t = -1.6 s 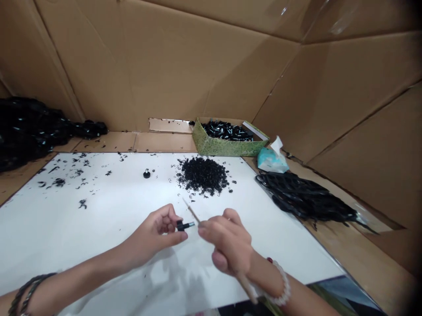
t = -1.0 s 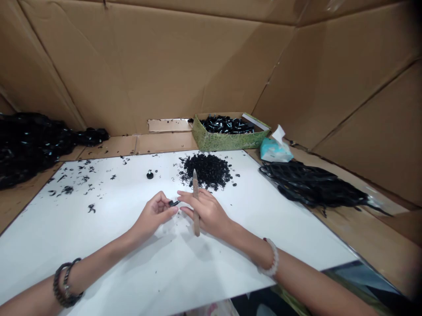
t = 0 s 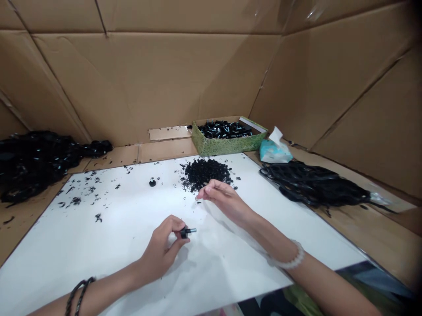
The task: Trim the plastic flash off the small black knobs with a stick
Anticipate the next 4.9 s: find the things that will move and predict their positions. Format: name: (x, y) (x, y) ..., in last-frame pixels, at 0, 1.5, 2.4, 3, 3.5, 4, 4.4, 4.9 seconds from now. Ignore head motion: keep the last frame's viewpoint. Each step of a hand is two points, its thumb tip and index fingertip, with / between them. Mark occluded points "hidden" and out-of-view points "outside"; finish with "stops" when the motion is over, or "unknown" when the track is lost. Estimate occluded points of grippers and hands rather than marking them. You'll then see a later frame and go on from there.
pointed wooden stick: (216, 193) (203, 204) (213, 242) (210, 243) (203, 244) (198, 214) (199, 216) (200, 210)
small black knob with metal stud: (187, 233) (177, 213) (176, 211) (174, 211) (175, 214) (179, 217) (181, 220) (183, 223)
left hand: (184, 236)/(182, 235) (175, 212)/(174, 218) (171, 207)/(171, 218) (170, 207)/(168, 218) (178, 215)/(171, 221) (180, 217)/(173, 223) (183, 222)/(177, 225) (182, 225)/(181, 224)
right hand: (204, 187)/(207, 194) (198, 218)/(188, 201) (205, 241)/(187, 227) (200, 242)/(185, 228) (191, 233)/(182, 228) (188, 219)/(184, 215) (188, 221)/(188, 223) (186, 213)/(192, 219)

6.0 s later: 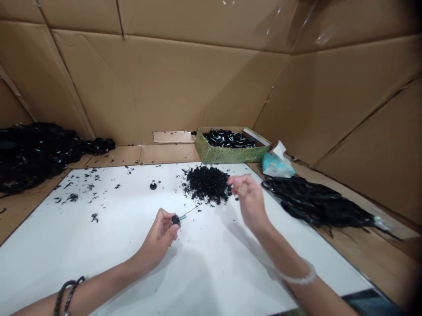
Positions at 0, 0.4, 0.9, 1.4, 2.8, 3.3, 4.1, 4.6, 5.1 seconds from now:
pointed wooden stick: (243, 189) (201, 209) (202, 210) (226, 193) (204, 217) (317, 186) (197, 216) (226, 146) (166, 176)
small black knob with metal stud: (177, 219) (182, 220) (182, 219) (178, 217) (183, 223) (173, 212) (184, 222) hidden hidden
left hand: (177, 220)/(173, 220) (183, 221)/(180, 219) (182, 220)/(178, 222) (179, 217)/(176, 220) (181, 226)/(180, 227) (174, 209)/(167, 217) (174, 215)/(179, 220) (171, 209)/(177, 219) (159, 203)/(169, 210)
right hand: (233, 176)/(236, 186) (189, 207)/(182, 208) (188, 218)/(189, 222) (214, 200)/(212, 203) (192, 214)/(197, 218) (298, 170)/(295, 168) (187, 216)/(196, 220) (213, 147)/(215, 141) (153, 181)/(153, 183)

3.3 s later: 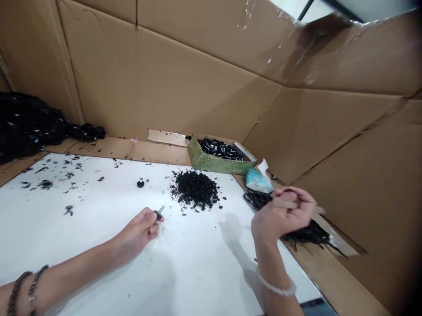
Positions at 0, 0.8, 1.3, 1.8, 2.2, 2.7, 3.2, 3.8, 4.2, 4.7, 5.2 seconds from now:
pointed wooden stick: (293, 206) (183, 221) (219, 157) (156, 176) (184, 216) (195, 254) (184, 254) (184, 255) (185, 256) (201, 228) (185, 236)
small black knob with metal stud: (158, 214) (169, 226) hidden hidden hidden hidden hidden hidden hidden hidden hidden
small black knob with metal stud: (140, 183) (140, 183) (140, 183) (140, 181) (162, 220) (161, 216) (158, 215) (158, 215) (159, 216) (162, 223) (165, 225)
left hand: (160, 211)/(152, 218) (159, 217)/(164, 223) (157, 211)/(162, 222) (145, 203)/(154, 212) (161, 216)/(162, 218) (161, 212)/(155, 219) (156, 207)/(153, 219) (158, 207)/(152, 219) (159, 211)/(150, 221) (162, 222)/(154, 226) (166, 228)/(161, 226)
right hand: (280, 190)/(278, 187) (173, 220)/(181, 225) (208, 155)/(209, 150) (142, 179)/(141, 181) (167, 222)/(165, 216) (186, 253)/(178, 244) (173, 236)/(171, 238) (172, 234)/(173, 245) (171, 233)/(174, 245) (188, 214)/(183, 207) (171, 229)/(171, 228)

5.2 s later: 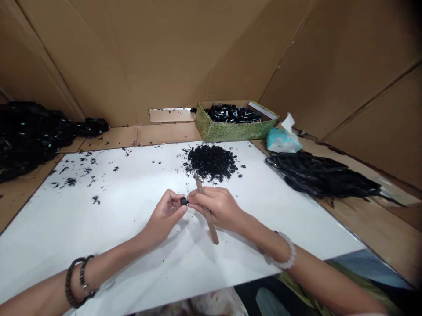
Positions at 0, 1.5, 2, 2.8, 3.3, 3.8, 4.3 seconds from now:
pointed wooden stick: (206, 209) (214, 193) (200, 200) (207, 193) (212, 186) (199, 202) (200, 205)
left hand: (186, 204)/(181, 204) (180, 196)/(177, 199) (180, 196)/(177, 204) (185, 201)/(180, 203) (185, 208)/(185, 209) (181, 199)/(180, 203) (181, 204)/(178, 203)
right hand: (191, 205)/(191, 204) (202, 186)/(202, 188) (188, 201)/(181, 198) (193, 186)/(195, 193) (201, 180)/(206, 187) (190, 199)/(184, 197) (190, 203)/(191, 207)

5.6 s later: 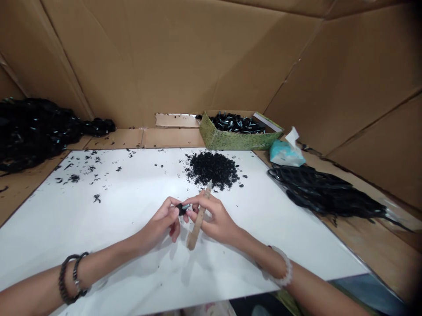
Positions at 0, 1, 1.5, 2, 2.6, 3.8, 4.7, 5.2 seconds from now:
pointed wooden stick: (200, 217) (208, 211) (202, 220) (199, 218) (212, 208) (199, 228) (200, 221) (230, 162)
small black knob with metal stud: (183, 209) (185, 221) (182, 215) (181, 208) (188, 223) (172, 194) (184, 208) (220, 159)
left hand: (180, 206)/(181, 212) (184, 221)/(183, 220) (181, 211)/(180, 215) (180, 205)/(178, 210) (187, 222)/(186, 222) (176, 196)/(172, 203) (181, 205)/(183, 207) (179, 202)/(186, 209)
right hand: (189, 210)/(183, 206) (195, 207)/(199, 210) (190, 217)/(182, 210) (188, 212)/(190, 215) (201, 205)/(204, 210) (188, 221)/(191, 230) (189, 211)/(195, 212) (225, 149)/(231, 161)

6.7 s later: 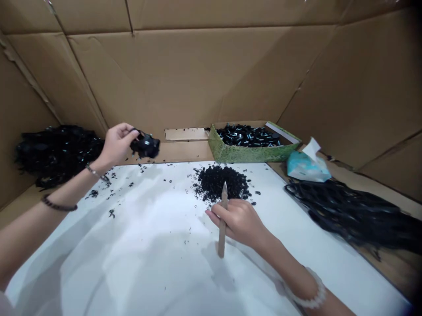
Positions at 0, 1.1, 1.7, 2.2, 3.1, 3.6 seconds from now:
pointed wooden stick: (223, 219) (207, 235) (206, 233) (269, 199) (204, 254) (211, 259)
cluster of black knobs joined by flash: (145, 145) (184, 234) (184, 245) (185, 243) (185, 236) (188, 236)
left hand: (139, 134)/(137, 137) (186, 222)/(188, 230) (193, 240)/(190, 255) (190, 232)/(188, 242) (183, 224)/(196, 222) (192, 239)/(195, 243)
right hand: (210, 211)/(221, 218) (194, 222)/(203, 232) (191, 228)/(193, 249) (247, 186)/(255, 205) (190, 237)/(200, 243) (196, 237)/(207, 252)

